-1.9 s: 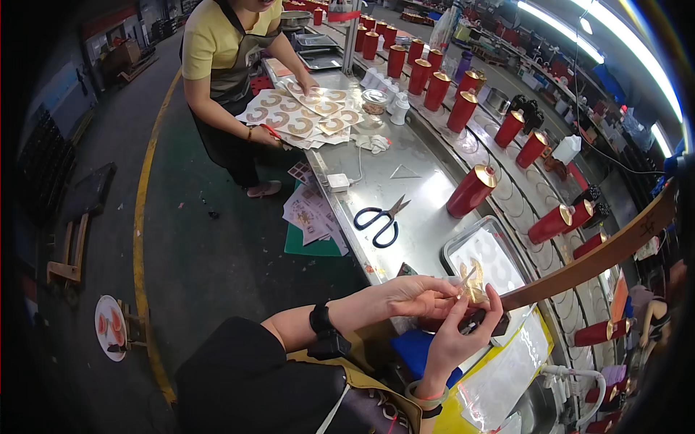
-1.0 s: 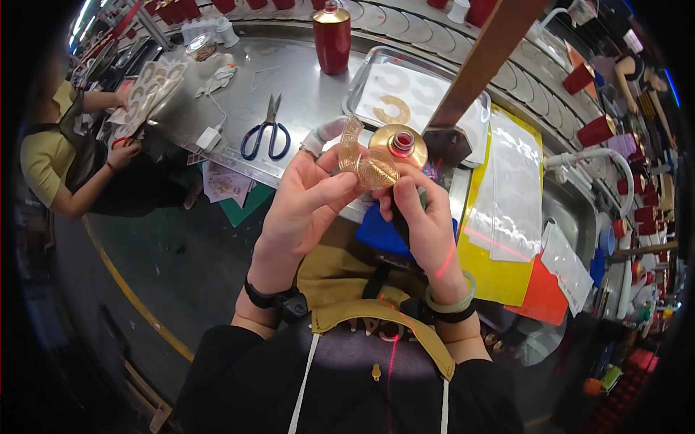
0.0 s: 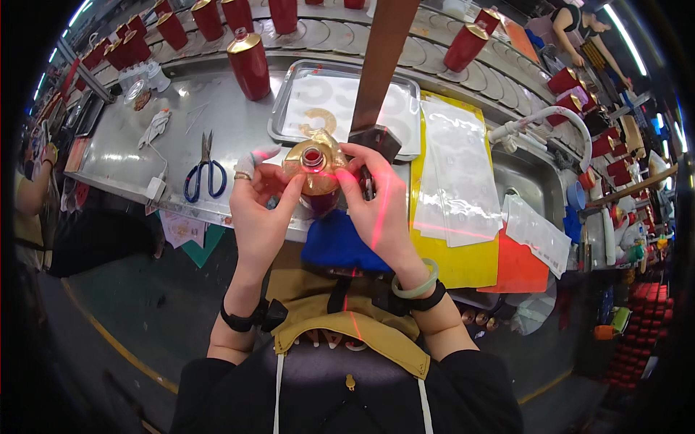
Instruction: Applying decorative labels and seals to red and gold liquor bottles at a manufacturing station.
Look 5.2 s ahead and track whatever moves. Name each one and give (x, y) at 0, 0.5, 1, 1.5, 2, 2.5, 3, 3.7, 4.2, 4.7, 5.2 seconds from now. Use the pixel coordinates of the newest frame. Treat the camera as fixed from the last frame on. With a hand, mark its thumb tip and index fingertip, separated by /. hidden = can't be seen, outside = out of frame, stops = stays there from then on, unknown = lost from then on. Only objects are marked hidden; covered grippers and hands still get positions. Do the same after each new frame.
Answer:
black-handled squeegee: (367, 182) (365, 175) (366, 168) stops
right hand: (339, 171)/(345, 145) (333, 170)/(336, 149) (334, 166)/(334, 146) (332, 168)/(335, 147) (331, 166)/(335, 145) (331, 168)/(335, 146) (331, 168)/(336, 146) (322, 176)/(333, 146) stops

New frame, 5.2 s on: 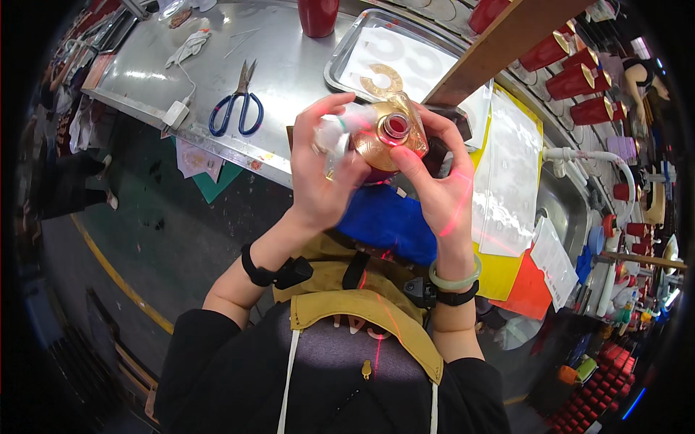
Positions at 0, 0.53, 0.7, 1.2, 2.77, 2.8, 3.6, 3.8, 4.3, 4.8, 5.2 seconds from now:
gold C-shaped decal: (388, 141) (387, 134) (387, 133) (394, 133) (388, 137) (388, 137) (374, 143) (373, 143) (377, 141) (373, 136) (379, 139)
black-handled squeegee: (437, 156) (445, 164) (441, 161) (447, 152) (449, 159) (451, 158) (417, 173) (420, 171) (432, 166) (424, 178) (454, 150)
left hand: (372, 144)/(351, 98) (397, 173)/(383, 124) (400, 170)/(407, 133) (409, 165)/(375, 111) (408, 171)/(379, 119) (409, 173)/(383, 120) (387, 174)/(351, 119) (389, 175)/(352, 117) (391, 178)/(363, 117) (389, 171)/(398, 135) (398, 169)/(373, 125)
right hand: (390, 151)/(411, 113) (420, 140)/(419, 118) (421, 139)/(420, 118) (422, 131)/(427, 120) (414, 140)/(423, 136) (412, 141)/(421, 135) (361, 162)/(403, 116) (365, 160)/(401, 120) (398, 147)/(409, 119) (423, 148)/(409, 129) (451, 164)/(461, 132)

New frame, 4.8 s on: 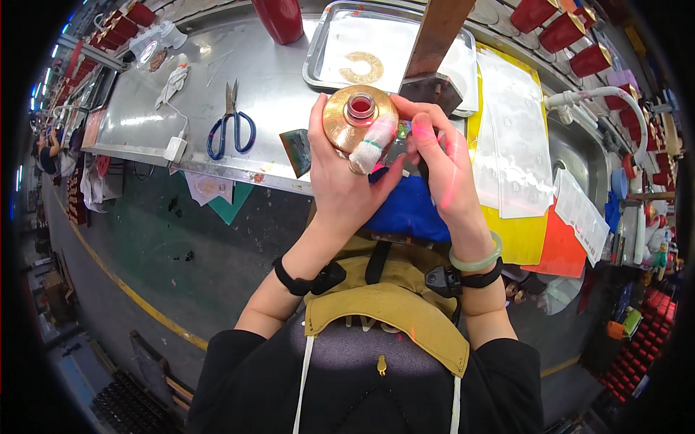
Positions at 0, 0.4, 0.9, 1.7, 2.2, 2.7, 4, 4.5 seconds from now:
red bottle with gold shoulder: (359, 126) (363, 131) (363, 132) (328, 77) (339, 98) (352, 122) (368, 129) (371, 123)
gold C-shaped decal: (358, 123) (364, 125) (362, 129) hidden hidden (354, 118) (368, 121) (373, 116)
black-handled squeegee: (418, 152) (435, 116) hidden hidden hidden hidden (363, 205) (366, 154)
left hand: (385, 154)/(381, 116) (392, 150)/(351, 112) (382, 165)/(340, 103) (352, 111)/(338, 92) (329, 115)/(319, 100) (384, 145)/(352, 110) (393, 156)/(352, 96) (400, 158)/(358, 89)
right hand: (408, 122)/(392, 107) (437, 131)/(436, 95) (366, 208)/(355, 199) (333, 82)/(332, 56) (328, 106)/(333, 76) (379, 189)/(361, 175) (391, 191)/(368, 183) (400, 189)/(381, 182)

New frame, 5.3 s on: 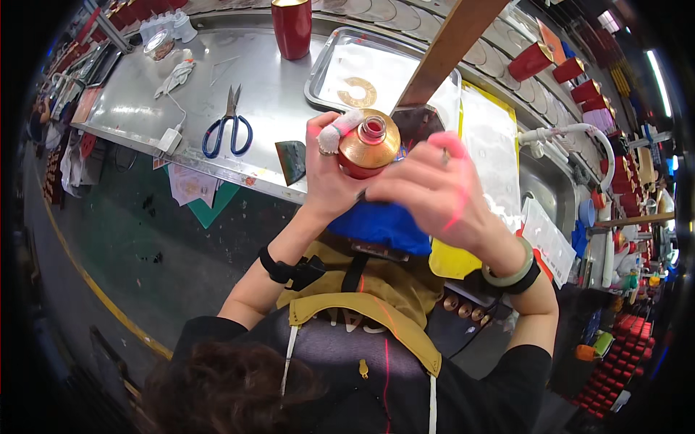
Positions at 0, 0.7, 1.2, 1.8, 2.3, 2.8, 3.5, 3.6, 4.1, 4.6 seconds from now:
red bottle with gold shoulder: (367, 144) (364, 146) (364, 141) (356, 141) (323, 125) (318, 133) (311, 144) (310, 146) (357, 140) (354, 145)
black-handled squeegee: (366, 193) (389, 160) (380, 161) (386, 142) (380, 133) (335, 80) (360, 129) (364, 136) (381, 172) (390, 145)
left hand: (388, 167)/(352, 116) (389, 165)/(348, 119) (381, 166)/(349, 114) (380, 165)/(348, 114) (350, 135)/(333, 108) (356, 128)/(343, 100) (344, 145)/(318, 112) (344, 161)/(315, 108) (371, 166)/(346, 114) (368, 175)/(341, 116)
right hand: (400, 185)/(383, 182) (411, 167)/(396, 158) (408, 170)/(393, 164) (400, 154)/(391, 137) (373, 154)/(367, 141) (343, 101)/(347, 82) (344, 156)/(355, 153) (356, 171)/(361, 165) (400, 175)/(388, 173) (414, 159)/(397, 155)

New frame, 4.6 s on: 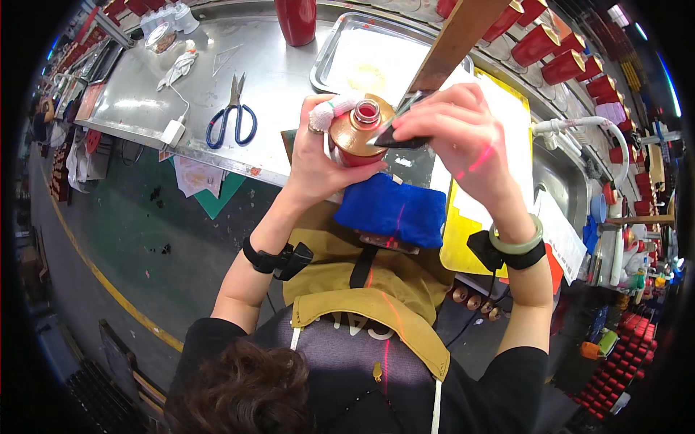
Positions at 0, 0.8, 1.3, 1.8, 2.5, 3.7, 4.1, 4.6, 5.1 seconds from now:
red bottle with gold shoulder: (362, 132) (362, 135) (361, 138) (379, 123) (427, 156) (411, 166) stops
gold C-shaped decal: (363, 127) (363, 136) (362, 138) (387, 73) hidden hidden hidden hidden hidden
black-handled squeegee: (400, 132) (423, 120) (407, 101) hidden hidden (489, 244) (502, 226) (527, 197) (545, 174)
translucent white cover sheet: (508, 136) (508, 136) (508, 136) (508, 136) (508, 136) (504, 165) (504, 162) (503, 126) (505, 134)
left hand: (377, 164)/(348, 102) (382, 168)/(347, 110) (382, 169)/(349, 115) (397, 133)/(375, 103) (421, 96)/(436, 118) (420, 182)/(394, 153) (417, 182)/(390, 154) (416, 183)/(394, 148) (417, 185)/(393, 141)
right hand: (425, 148)/(408, 143) (419, 114)/(421, 90) (405, 92)/(406, 78) (451, 154)/(459, 129) (468, 130)/(438, 121) (491, 236)/(491, 231) (500, 221)/(502, 214) (519, 145)/(532, 136) (542, 158)/(539, 156)

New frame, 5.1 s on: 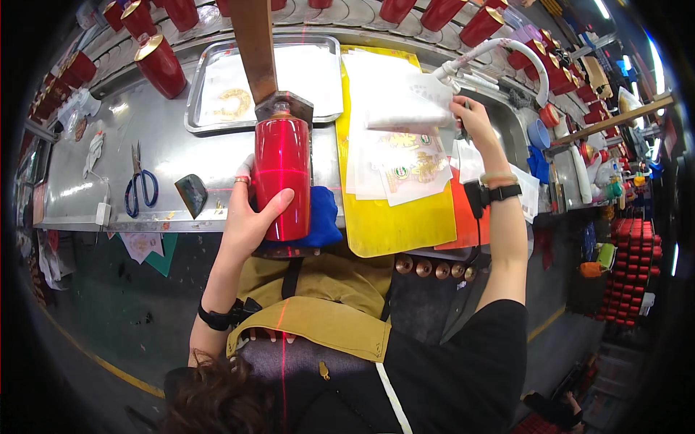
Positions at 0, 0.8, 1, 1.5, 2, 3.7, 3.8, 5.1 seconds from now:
black-handled squeegee: (459, 122) (404, 206) (400, 206) (395, 202) (390, 199) (453, 82) (469, 84) (463, 139)
translucent white cover sheet: (404, 98) (396, 127) (398, 122) (399, 122) (399, 122) (414, 64) (418, 61) (494, 179)
left hand: (289, 190)/(264, 155) (288, 188)/(269, 163) (286, 189)/(267, 161) (282, 190)/(262, 157) (284, 190)/(265, 158) (288, 188)/(265, 155) (288, 188)/(265, 155) (273, 185)/(260, 159)
right hand: (450, 107)/(446, 106) (392, 207)/(397, 201) (390, 204)/(395, 199) (388, 209)/(389, 200) (389, 203)/(390, 196) (447, 92)/(445, 83) (465, 84)/(463, 76) (450, 142)/(463, 148)

